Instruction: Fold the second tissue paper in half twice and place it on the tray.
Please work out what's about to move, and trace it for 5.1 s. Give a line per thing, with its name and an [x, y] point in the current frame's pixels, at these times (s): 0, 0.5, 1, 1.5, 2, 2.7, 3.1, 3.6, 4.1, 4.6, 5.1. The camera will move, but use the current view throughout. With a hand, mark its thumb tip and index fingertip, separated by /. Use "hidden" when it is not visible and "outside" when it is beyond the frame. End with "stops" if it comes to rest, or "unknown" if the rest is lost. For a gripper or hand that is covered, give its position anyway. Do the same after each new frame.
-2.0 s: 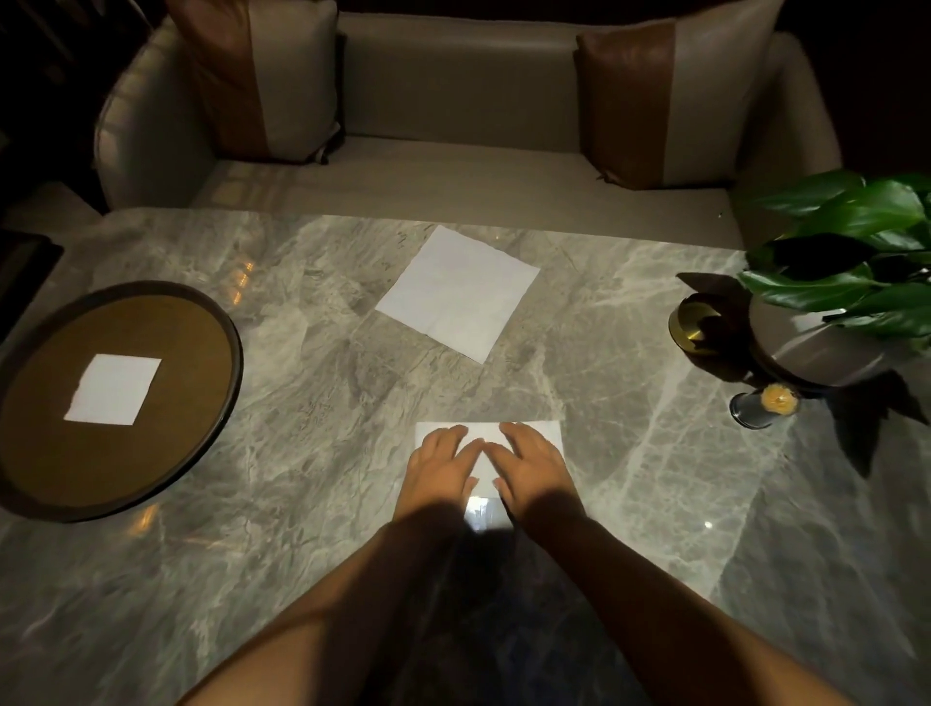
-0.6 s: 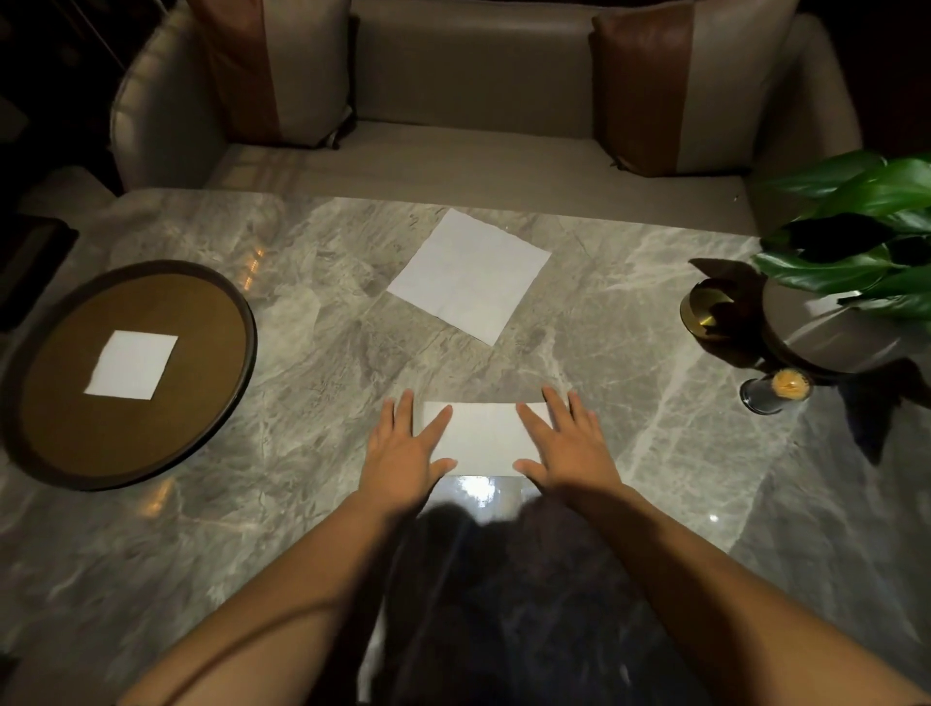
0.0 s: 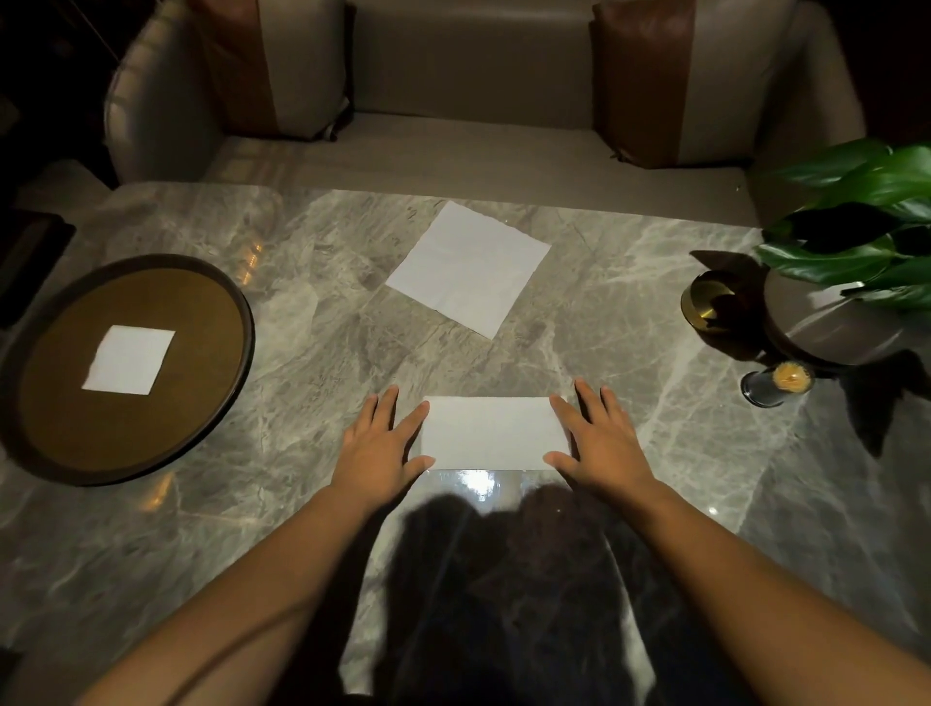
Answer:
white tissue paper: [493, 432] [494, 433] [499, 432] [513, 411] [517, 401] [485, 398] [490, 397] [516, 382] [514, 392] [532, 396] [537, 394]
left hand: [432, 453]/[421, 396] [475, 449]/[480, 406] [476, 449]/[479, 406] [502, 431]/[495, 382] [509, 460]/[494, 398] [514, 466]/[489, 400] [516, 467]/[490, 396] [516, 403]/[519, 372] [505, 400]/[513, 390] [482, 416]/[489, 412] [481, 391]/[471, 352]
right hand: [546, 450]/[557, 391] [521, 419]/[545, 384] [545, 405]/[561, 407] [577, 416]/[568, 422] [567, 398]/[566, 409] [499, 402]/[500, 413] [511, 390]/[511, 403] [537, 372]/[530, 373] [557, 353]/[524, 372] [569, 360]/[542, 367] [585, 390]/[576, 386]

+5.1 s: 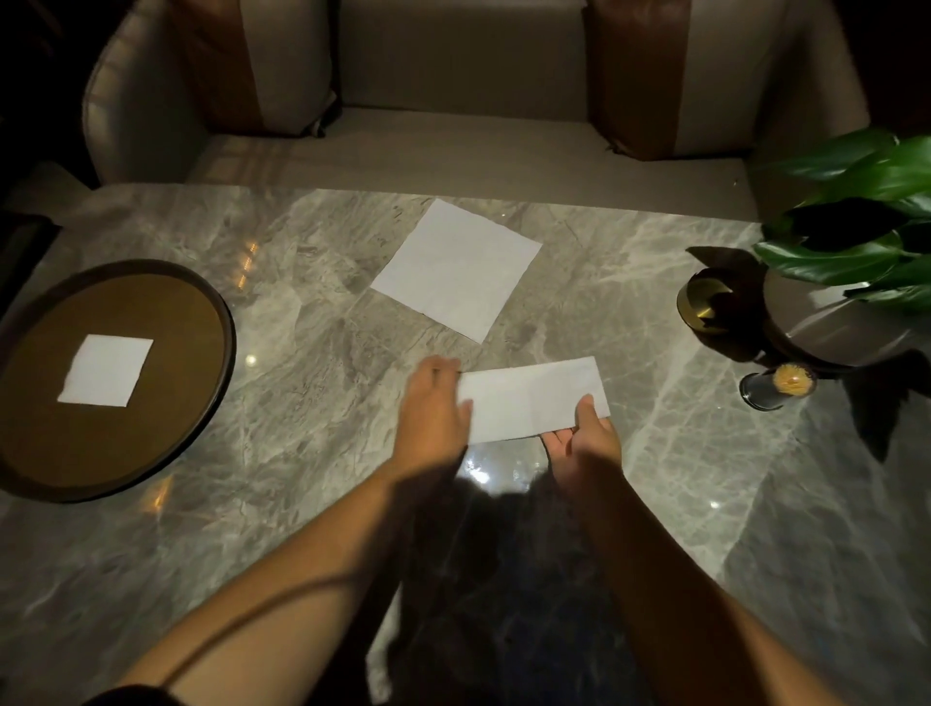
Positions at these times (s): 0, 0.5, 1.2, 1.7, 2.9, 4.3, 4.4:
white tissue paper: [527, 400] [521, 399] [487, 398] stops
left hand: [468, 398]/[458, 358] [514, 475]/[488, 395] [516, 462]/[489, 398] [525, 466]/[492, 395] [478, 484]/[459, 408] [461, 417]/[446, 370] [456, 418]/[441, 371]
right hand: [577, 396]/[567, 392] [556, 391]/[540, 382] [490, 431]/[498, 386] [525, 402]/[519, 370] [521, 420]/[519, 367] stops

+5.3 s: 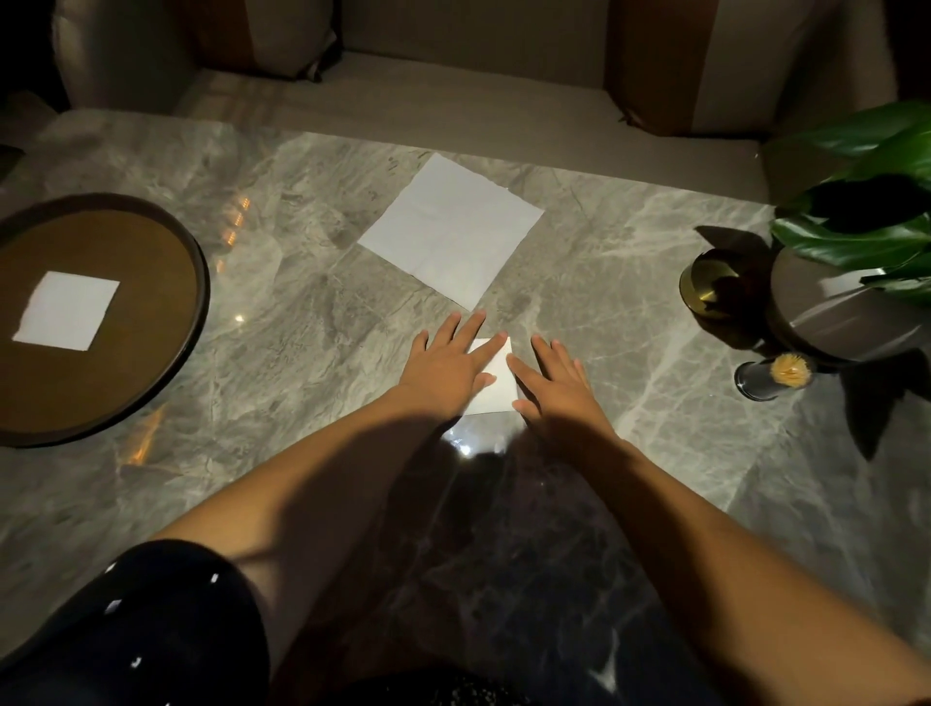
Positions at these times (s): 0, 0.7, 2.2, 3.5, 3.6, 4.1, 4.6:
white tissue paper: [484, 377] [485, 376] [474, 377] [474, 374] [473, 365] [494, 346] [510, 359]
left hand: [490, 371]/[501, 326] [493, 362]/[502, 314] [454, 382]/[440, 330] [467, 369]/[444, 323] [452, 341]/[418, 301] [451, 294]/[500, 319] [492, 369]/[505, 356]
right hand: [517, 397]/[512, 350] [528, 435]/[523, 409] [503, 379]/[511, 329] [501, 361]/[511, 368] [498, 356]/[511, 362] [528, 323]/[526, 328] [549, 354]/[538, 362]

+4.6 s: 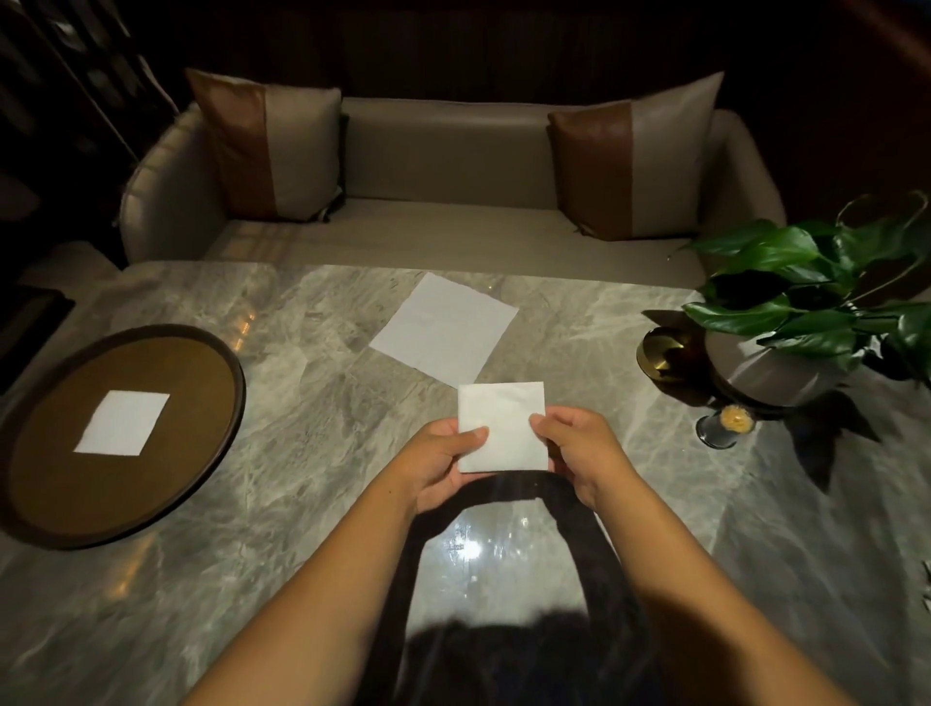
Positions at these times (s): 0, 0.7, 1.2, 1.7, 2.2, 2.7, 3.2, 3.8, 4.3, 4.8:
white tissue paper: [502, 426] [341, 415] [243, 418] [208, 419] [68, 411] [78, 423] [103, 424] [116, 420] stops
left hand: [488, 435]/[498, 424] [316, 413]/[345, 409] [219, 418]/[254, 415] [181, 419]/[212, 414] [46, 411]/[79, 402] [56, 426]/[77, 428] [83, 427]/[75, 438] [96, 420]/[86, 431] [94, 417]/[80, 432] [92, 422]/[71, 422]
right hand: [532, 420]/[524, 426] [374, 409]/[362, 411] [277, 415]/[265, 418] [237, 409]/[234, 413] [102, 405]/[92, 416] [110, 420]/[103, 430] [142, 419]/[131, 431] [161, 411]/[149, 420] [165, 416]/[158, 422] [171, 418]/[170, 413]

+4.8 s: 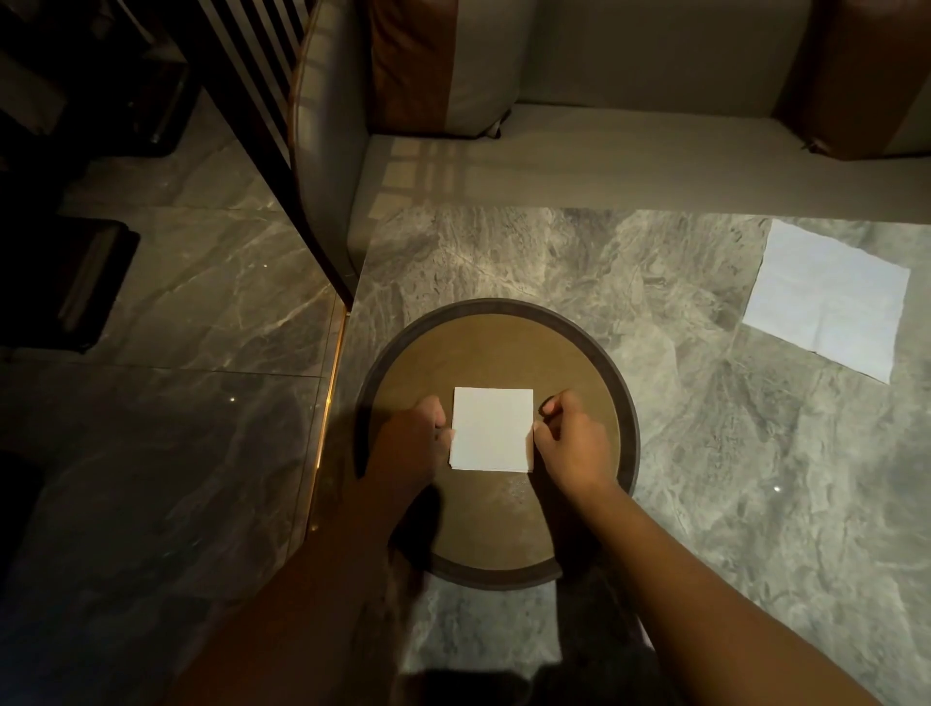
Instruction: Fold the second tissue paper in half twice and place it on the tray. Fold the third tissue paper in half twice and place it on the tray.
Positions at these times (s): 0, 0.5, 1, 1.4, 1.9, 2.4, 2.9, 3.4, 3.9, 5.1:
white tissue paper: [828, 298] [828, 298] [828, 298] [828, 298] [828, 298] [828, 298] [828, 298] [828, 298] [837, 296] outside
left hand: [451, 429]/[438, 433] [467, 463]/[461, 399] [470, 431]/[448, 379] [510, 416]/[491, 378] [736, 443]/[700, 398] [877, 472]/[838, 431] [919, 468]/[875, 425] outside/[910, 362] [922, 413]/[890, 362] outside/[921, 493]
right hand: [539, 421]/[545, 416] [511, 451]/[523, 387] [520, 427]/[550, 376] [566, 434]/[575, 386] [767, 454]/[766, 398] outside/[922, 418] outside outside [927, 357]/[900, 309] outside

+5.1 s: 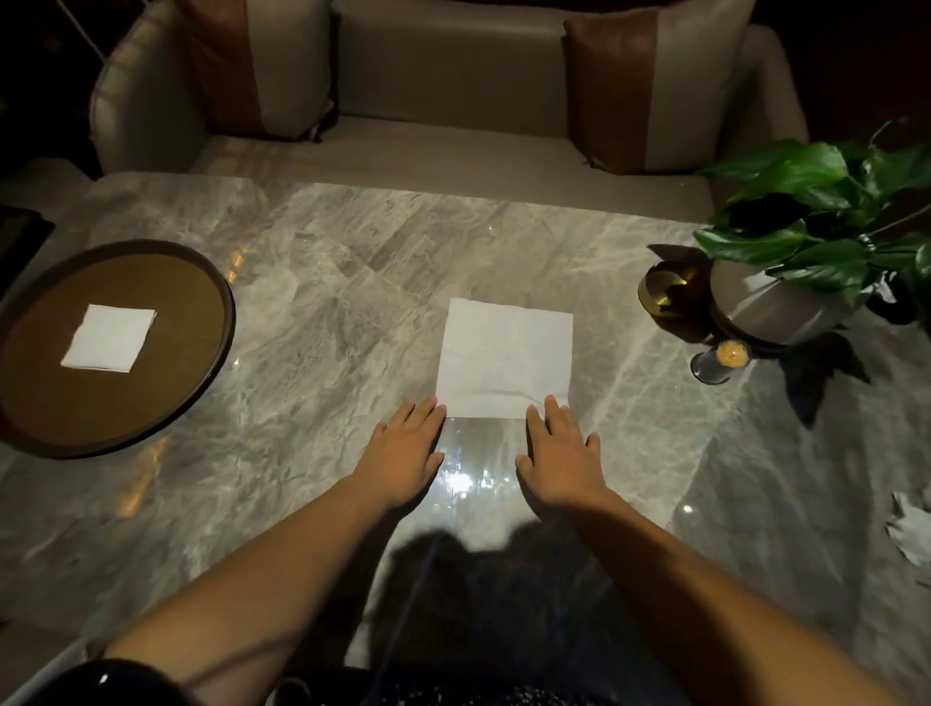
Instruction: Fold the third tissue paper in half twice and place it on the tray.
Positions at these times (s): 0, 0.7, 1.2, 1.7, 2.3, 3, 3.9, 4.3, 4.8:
left hand: [442, 450]/[440, 403] [443, 446]/[440, 403] [448, 417]/[444, 416] [444, 383]/[446, 393] [455, 373]/[441, 350] [442, 378]/[426, 344] [437, 321]/[428, 292] [453, 328]/[436, 298] [497, 419]/[496, 368]
right hand: [523, 449]/[536, 402] [542, 438]/[547, 405] [553, 411]/[557, 414] [534, 426]/[544, 366] [553, 343]/[551, 348] [557, 357]/[562, 366] [570, 313]/[573, 318] [576, 347]/[575, 358] [565, 364]/[571, 367]

